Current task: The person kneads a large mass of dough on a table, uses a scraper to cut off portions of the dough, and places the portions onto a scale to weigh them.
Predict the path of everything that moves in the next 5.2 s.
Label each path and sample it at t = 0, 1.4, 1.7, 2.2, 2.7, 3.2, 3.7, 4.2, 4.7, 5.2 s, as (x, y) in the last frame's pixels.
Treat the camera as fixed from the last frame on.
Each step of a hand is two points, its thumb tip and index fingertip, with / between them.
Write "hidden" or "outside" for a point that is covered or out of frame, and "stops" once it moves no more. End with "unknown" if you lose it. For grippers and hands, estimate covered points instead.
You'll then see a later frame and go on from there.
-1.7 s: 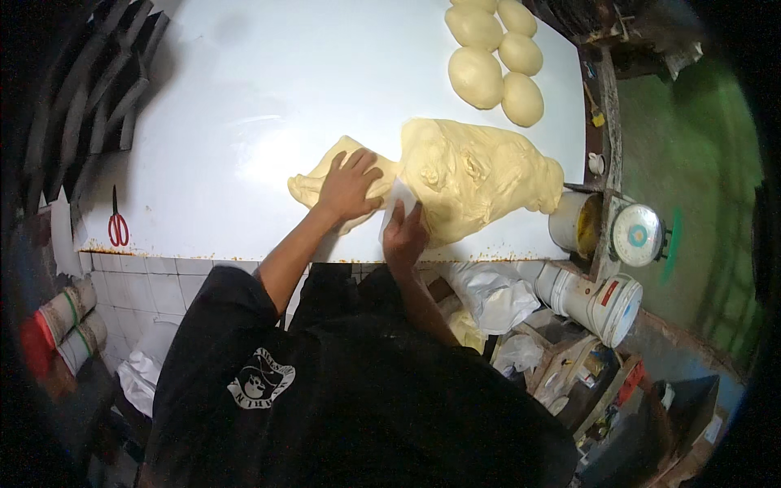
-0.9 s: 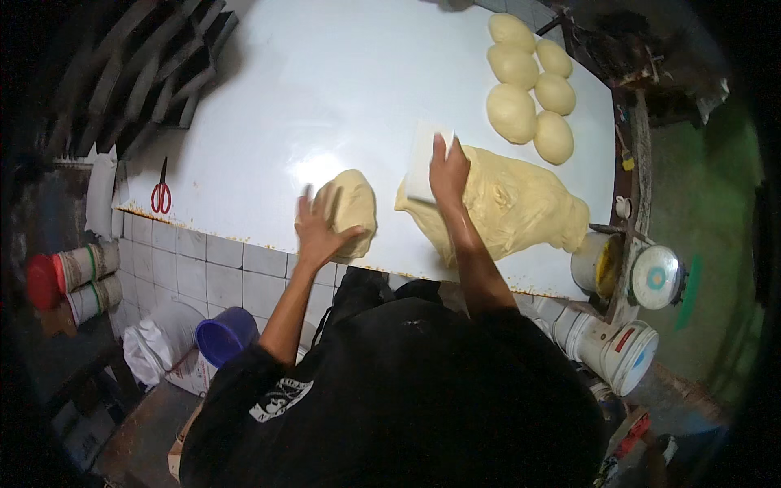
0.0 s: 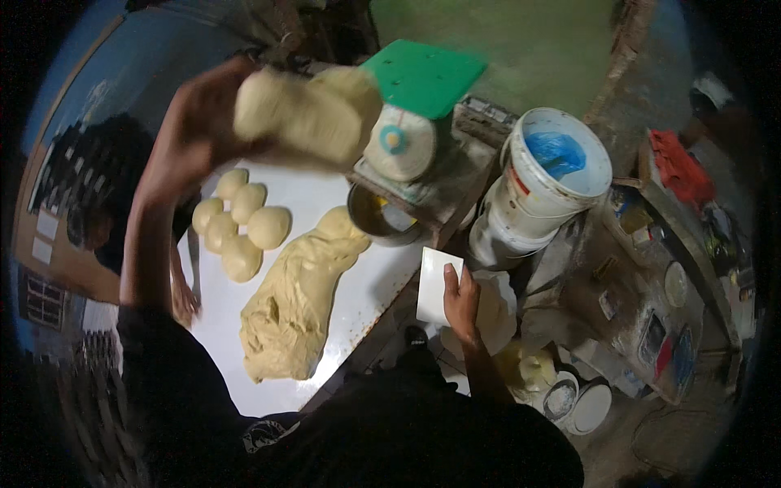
white plastic dough scraper: (438, 287) (538, 192) (471, 48) (417, 58) (435, 61) (532, 161) (549, 67) (323, 27) (402, 193) (354, 340)
dough portion: (307, 116) (425, 60) (421, 52) (418, 51) (418, 51) (418, 51) (418, 51) (341, 80) (209, 242) (167, 335)
small dough scrap: hidden hidden hidden (358, 78) (147, 387) hidden hidden hidden hidden hidden
left hand: (283, 137)/(284, 75) (404, 83)/(392, 70) (450, 82)/(442, 66) (346, 78)/(341, 69) (226, 326)/(214, 319) (305, 373)/(294, 359) (297, 186)/(296, 182) (286, 93)/(321, 64) (108, 235)/(118, 199) (262, 317)/(252, 301)
right hand: (462, 267)/(462, 265) (550, 164)/(546, 163) (454, 35)/(463, 25) (393, 60)/(395, 47) (417, 44)/(440, 35) (537, 132)/(547, 127) (529, 52)/(529, 58) outside (391, 156)/(400, 142) (347, 322)/(357, 314)

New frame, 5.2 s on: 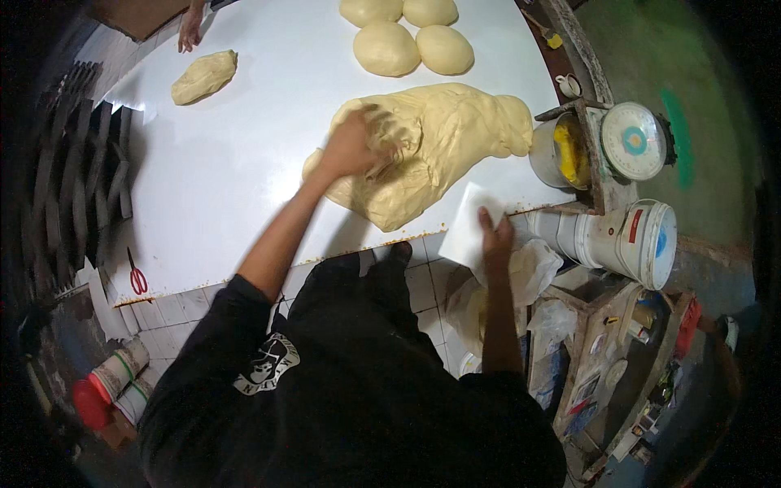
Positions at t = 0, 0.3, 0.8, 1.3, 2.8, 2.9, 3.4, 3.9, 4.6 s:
white plastic dough scraper: (471, 227) (455, 243) (367, 183) (327, 137) (248, 129) (259, 120) (368, 178) (343, 254) (555, 232)
large mass of dough: (427, 146) (427, 146) (392, 144) (378, 143) (414, 130) stops
dough portion: hidden hidden hidden hidden (247, 190) (245, 191) (263, 213) (549, 60) (700, 145)
left hand: (382, 133)/(375, 103) (413, 230)/(399, 180) (353, 243)/(349, 226) (219, 211)/(207, 200) (259, 206)/(245, 203) (249, 207)/(222, 205) (268, 219)/(259, 200) outside (718, 130)/(716, 116)
right hand: (486, 209)/(487, 204) (464, 230)/(464, 227) (367, 185)/(374, 179) (327, 139)/(334, 132) (250, 132)/(255, 128) (257, 125)/(267, 118) (368, 172)/(371, 165) (327, 223)/(315, 199) (570, 223)/(563, 218)

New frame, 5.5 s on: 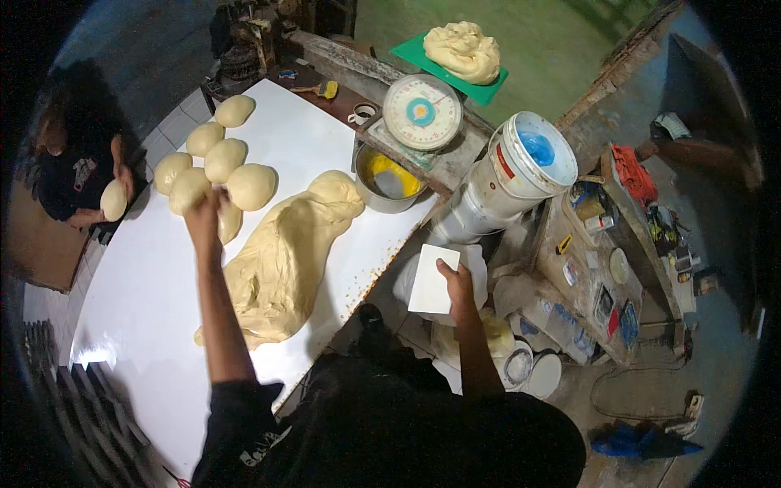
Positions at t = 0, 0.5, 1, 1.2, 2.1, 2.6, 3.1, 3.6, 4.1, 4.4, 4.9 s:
white plastic dough scraper: (433, 279) (520, 164) (477, 51) (431, 45) (505, 56) (540, 211) (504, 78) (422, 49) (415, 28) (485, 102) (549, 215)
dough portion: (463, 52) (463, 52) (449, 40) stops
small dough scrap: hidden hidden hidden (453, 79) (189, 278) hidden hidden hidden hidden hidden hidden
small dough scrap: hidden hidden hidden hidden hidden hidden hidden (415, 60) (280, 30) (216, 302) hidden
left hand: (214, 186)/(220, 187) (440, 110)/(426, 92) (475, 83)/(471, 68) (462, 86)/(457, 72) (213, 282)/(200, 276) (254, 353)/(244, 347) (390, 89)/(376, 68) (420, 66)/(413, 59) (274, 38)/(260, 29) (229, 312)/(217, 308) (196, 368)/(195, 370)
right hand: (440, 260)/(438, 258) (531, 149)/(531, 145) (476, 41)/(476, 37) (437, 45)/(440, 40) (500, 39)/(503, 44) (552, 193)/(553, 188) (505, 61)/(506, 63) (407, 34)/(416, 31) (411, 23)/(422, 23) (501, 86)/(498, 82) (562, 191)/(561, 192)

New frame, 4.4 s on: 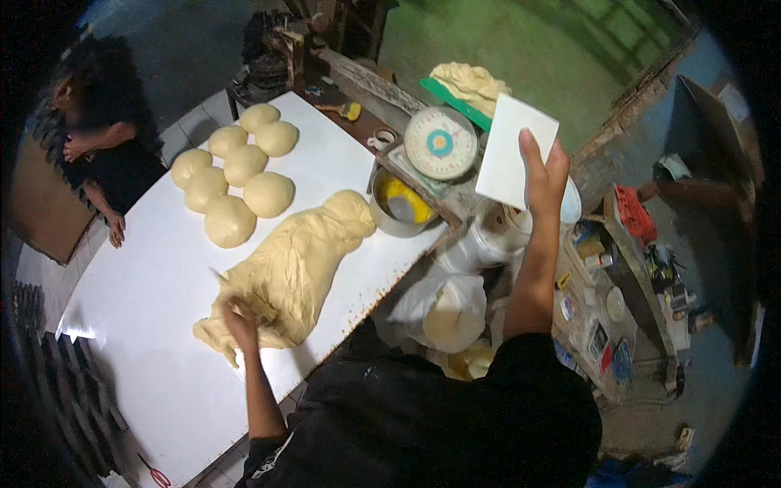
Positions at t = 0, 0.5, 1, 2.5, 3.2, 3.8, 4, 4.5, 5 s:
white plastic dough scraper: (515, 151) (558, 259) (528, 118) (400, 321) (244, 287) (243, 316) (215, 312) (237, 326) (411, 286)
large mass of dough: (290, 268) (290, 268) (290, 268) (290, 268) (270, 280) (304, 268) stops
dough portion: hidden hidden hidden hidden hidden (218, 353) (219, 358) (211, 384) (230, 374)
left hand: (246, 305)/(235, 299) (196, 353)/(194, 355) (450, 99)/(442, 90) (301, 302)/(264, 281) (210, 390)/(211, 387) (255, 353)/(246, 345) (237, 378)/(231, 375) (222, 372)/(187, 360) (232, 358)/(219, 349)
right hand: (530, 139)/(527, 135) (572, 238)/(571, 239) (527, 103)/(525, 108) (395, 300)/(403, 299) (221, 272)/(229, 267) (242, 323)/(248, 318) (212, 313)/(218, 309) (221, 310)/(229, 303) (411, 266)/(410, 265)

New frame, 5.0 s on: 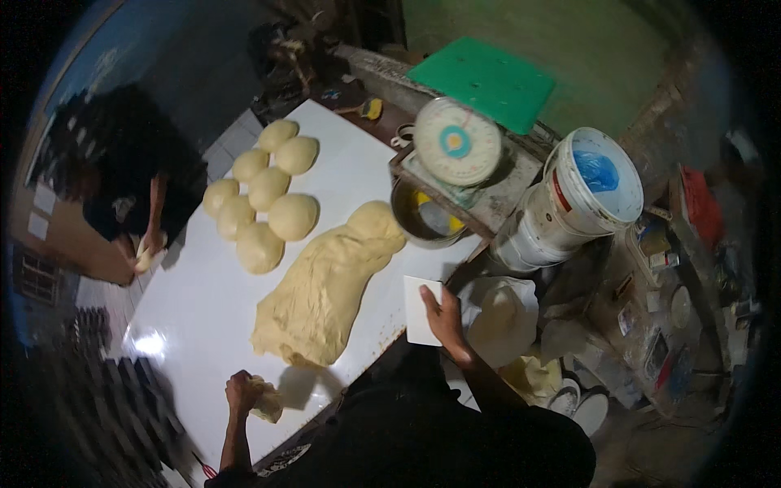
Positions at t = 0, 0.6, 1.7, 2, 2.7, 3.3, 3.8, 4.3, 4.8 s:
white plastic dough scraper: (422, 310) (499, 278) (461, 347) (451, 330) (456, 68) (447, 54) (614, 292) (588, 111) (495, 46)
dough portion: (262, 399) (526, 27) (474, 64) (474, 64) (474, 64) (474, 64) (474, 64) (474, 64) (428, 45)
small dough scrap: hidden hidden hidden hidden (444, 85) (207, 95) hidden hidden hidden
left hand: (260, 386)/(248, 379) (477, 6)/outside (339, 346)/(327, 325) (331, 365)/(329, 354) (454, 88)/(439, 75) (226, 115)/(202, 111) (321, 362)/(310, 340) (293, 249)/(294, 246) (407, 44)/(407, 40)
right hand: (419, 289)/(421, 285) (513, 258)/(509, 258) (466, 325)/(474, 321) (455, 306)/(464, 302) (426, 45)/(439, 40) (424, 39)/(443, 36) (643, 257)/(644, 246) (587, 84)/(585, 96) (453, 15)/(450, 24)

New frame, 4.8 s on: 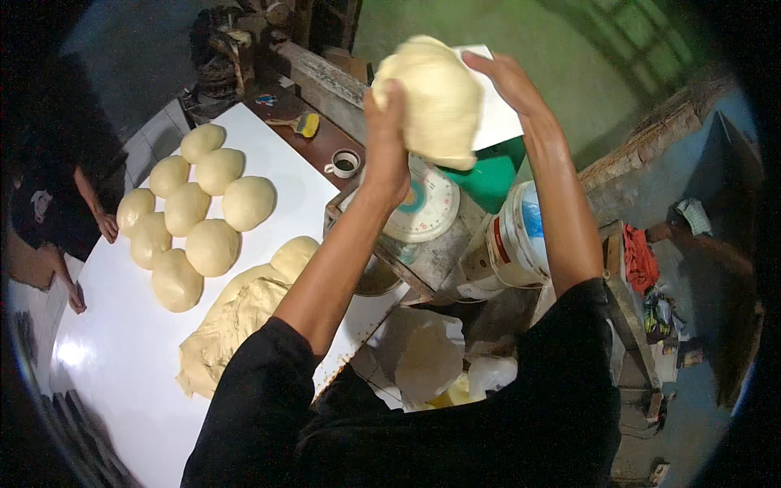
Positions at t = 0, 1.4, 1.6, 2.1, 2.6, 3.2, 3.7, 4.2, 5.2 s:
white plastic dough scraper: (491, 104) (244, 369) (205, 371) (223, 384) (183, 388) (265, 370) (435, 351) (448, 363) (534, 246)
large mass of dough: (234, 323) (234, 323) (236, 341) (249, 320) stops
dough portion: hidden hidden hidden (186, 407) (193, 419) (137, 444) (522, 152) (479, 136) (442, 137)
left hand: (400, 87)/(394, 75) (261, 397)/(248, 388) (252, 436)/(243, 424) (217, 400)/(181, 375) (216, 425)/(205, 418) (135, 438)/(120, 423) (490, 17)/outside (402, 97)/(411, 68) (325, 263)/(316, 244)
right hand: (456, 55)/(446, 62) (242, 373)/(246, 370) (206, 375)/(209, 372) (215, 382)/(223, 368) (179, 388)/(184, 384) (252, 354)/(259, 340) (453, 335)/(450, 333) (470, 347)/(468, 342) (545, 221)/(546, 226)

